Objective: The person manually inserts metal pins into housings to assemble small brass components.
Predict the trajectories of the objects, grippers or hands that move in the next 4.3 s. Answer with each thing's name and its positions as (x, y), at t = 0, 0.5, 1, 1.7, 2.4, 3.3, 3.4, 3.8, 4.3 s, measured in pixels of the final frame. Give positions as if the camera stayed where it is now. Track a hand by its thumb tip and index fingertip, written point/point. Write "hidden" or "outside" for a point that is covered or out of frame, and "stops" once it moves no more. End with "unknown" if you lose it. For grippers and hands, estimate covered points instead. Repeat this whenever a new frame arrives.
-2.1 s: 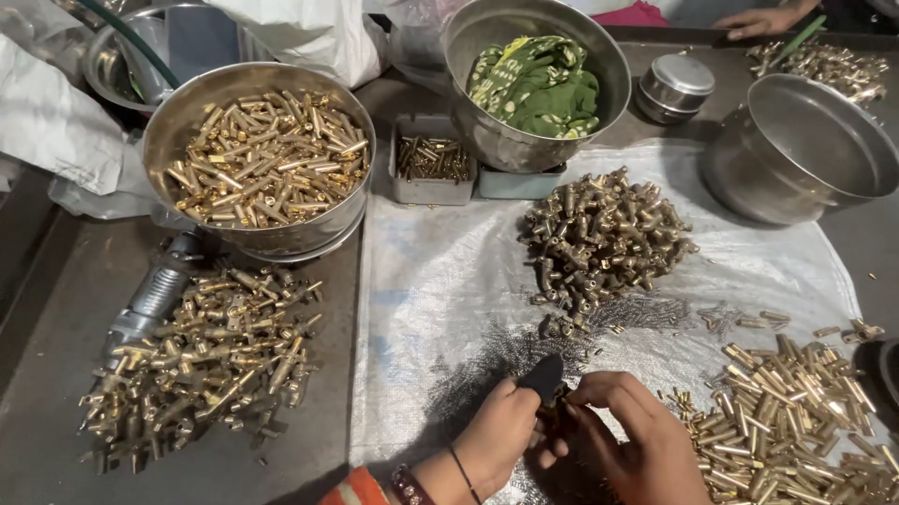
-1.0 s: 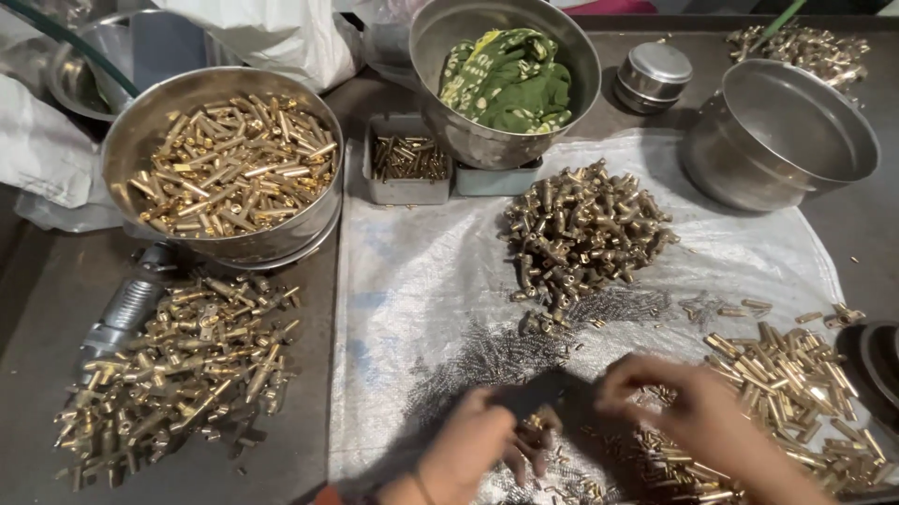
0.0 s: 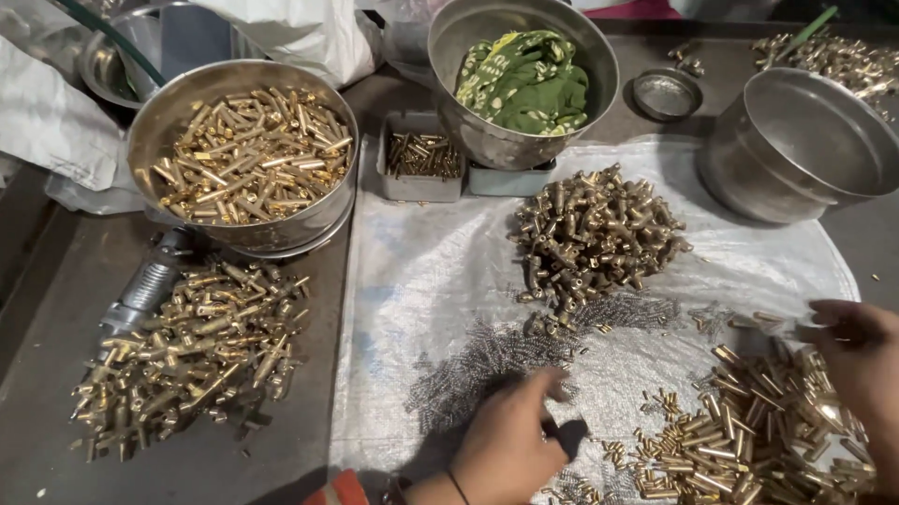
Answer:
brass housing: hidden (534, 387) (543, 410) (554, 412) (566, 424) (539, 408) (543, 413) (550, 425) (562, 442)
left hand: (574, 448)/(579, 395) (534, 409)/(539, 372) (544, 426)/(552, 400) (573, 434)/(564, 421) (558, 458)/(577, 438) (530, 391)/(556, 418) (530, 395)/(555, 416) (529, 409)/(547, 412) (566, 414)/(580, 431)
right hand: (811, 330)/(810, 313) (549, 437)/(553, 399) (568, 418)/(570, 403) (710, 368)/(704, 350) (592, 421)/(583, 412) (600, 430)/(595, 409) (583, 424)/(577, 402) (578, 434)/(577, 413) (585, 443)/(588, 430)

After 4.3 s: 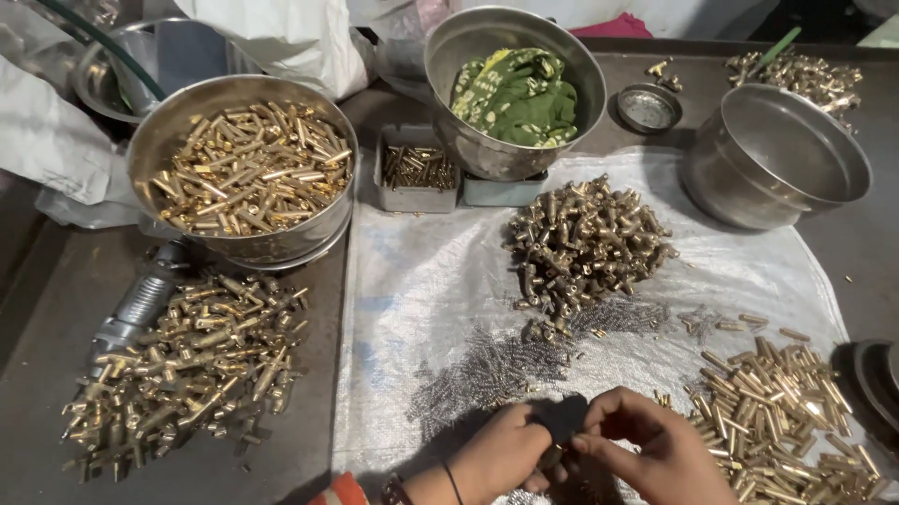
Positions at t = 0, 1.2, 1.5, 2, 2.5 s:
grey electric screwdriver: (143, 299) (143, 299) (172, 277) outside (696, 382)
left hand: (562, 421)/(576, 438) (133, 269)/(117, 239) (164, 308)/(146, 302) outside (634, 441)/(631, 354)
right hand: (581, 450)/(584, 436) (623, 410)/(624, 387) (619, 418)/(620, 397) (587, 433)/(586, 405) (546, 494)/(538, 402)

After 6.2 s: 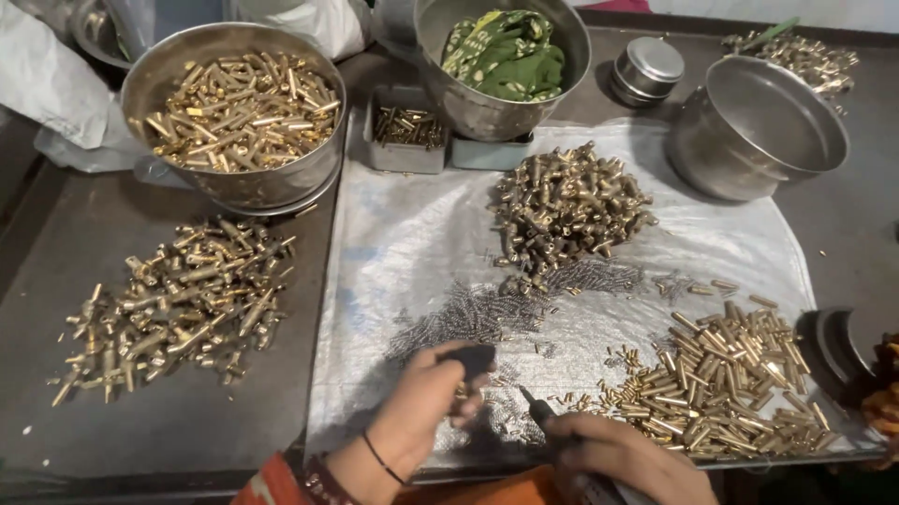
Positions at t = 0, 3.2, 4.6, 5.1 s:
grey electric screwdriver: (579, 456) (589, 483) hidden hidden
left hand: (473, 374)/(490, 375) (600, 485)/(618, 468) (248, 317)/(273, 271) (343, 301)/(351, 272)
right hand: (578, 483)/(561, 454) outside unknown

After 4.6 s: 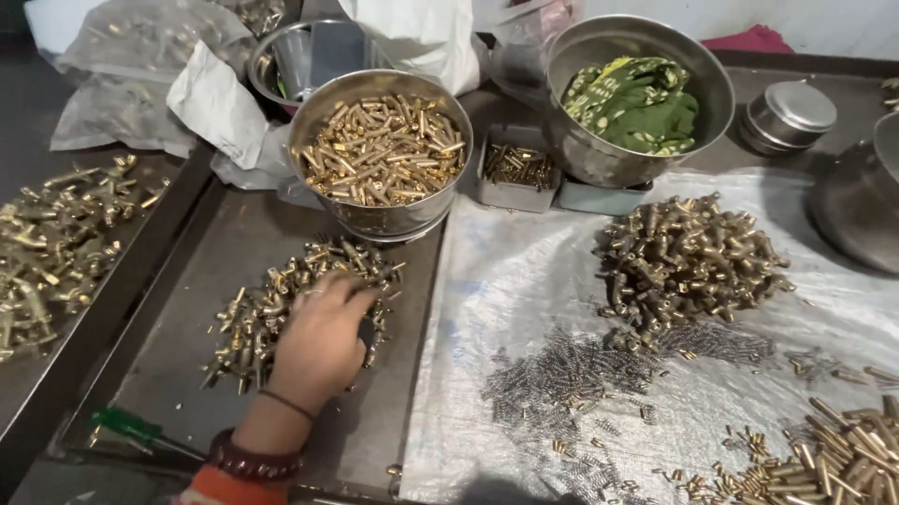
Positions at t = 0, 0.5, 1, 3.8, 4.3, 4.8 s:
brass housing: hidden (445, 335) (529, 439) hidden hidden hidden
left hand: (348, 332)/(372, 293) (433, 328)/(442, 302) (537, 397)/(551, 436) (440, 334)/(465, 326) (655, 410)/(676, 448) (592, 400)/(608, 393)

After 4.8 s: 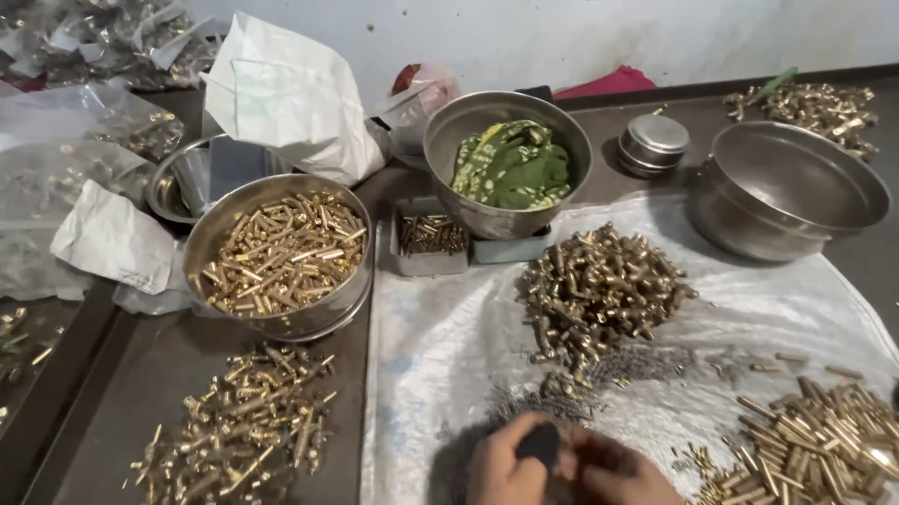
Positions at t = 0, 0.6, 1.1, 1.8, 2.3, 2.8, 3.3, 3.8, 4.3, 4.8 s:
brass housing: hidden hidden hidden (600, 449) (590, 448) (608, 467) (625, 477) hidden hidden hidden
left hand: (546, 447)/(561, 435) (503, 422)/(519, 409) (492, 448)/(503, 400) (605, 413)/(630, 421) (583, 409)/(604, 408) (597, 436)/(616, 425) (617, 446)/(643, 439) (399, 419)/(404, 387) (533, 411)/(539, 377) (550, 403)/(566, 374)
right hand: (568, 445)/(558, 416) (519, 392)/(513, 352) unknown

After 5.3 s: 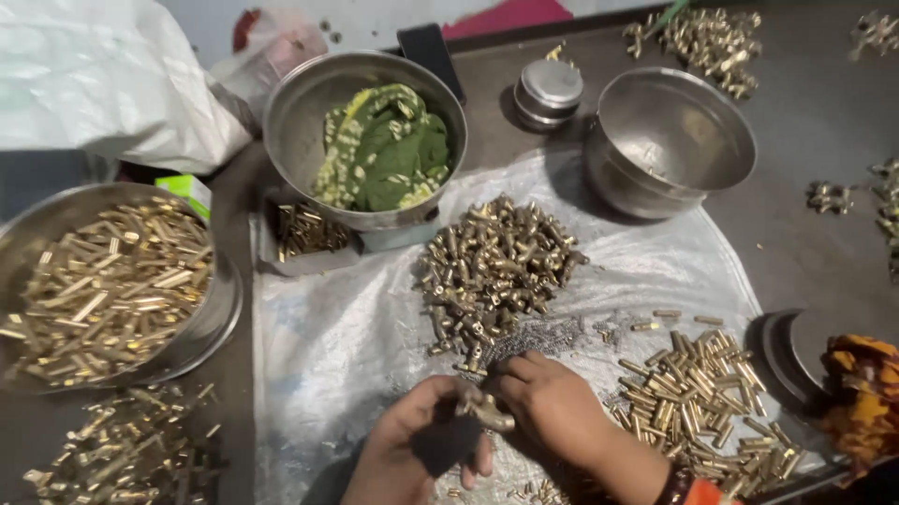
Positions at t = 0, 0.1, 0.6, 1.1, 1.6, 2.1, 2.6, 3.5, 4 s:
brass housing: (485, 411) (477, 430) (505, 467) (529, 456) (538, 445) (479, 399) (555, 459) (537, 468) (517, 442)
left hand: (467, 435)/(480, 405) (460, 461)/(469, 405) (508, 504)/(530, 450) (534, 467)/(527, 437) (541, 468)/(543, 433) (501, 431)/(518, 396) (553, 489)/(568, 466) (547, 441)/(554, 472) (517, 416)/(533, 447)
right hand: (512, 408)/(501, 390) (506, 411)/(501, 396) (543, 431)/(537, 402) (550, 458)/(549, 439) (567, 453)/(566, 437) (620, 367)/(625, 354) (593, 445)/(585, 431) (598, 432)/(590, 412) (575, 416)/(571, 396)

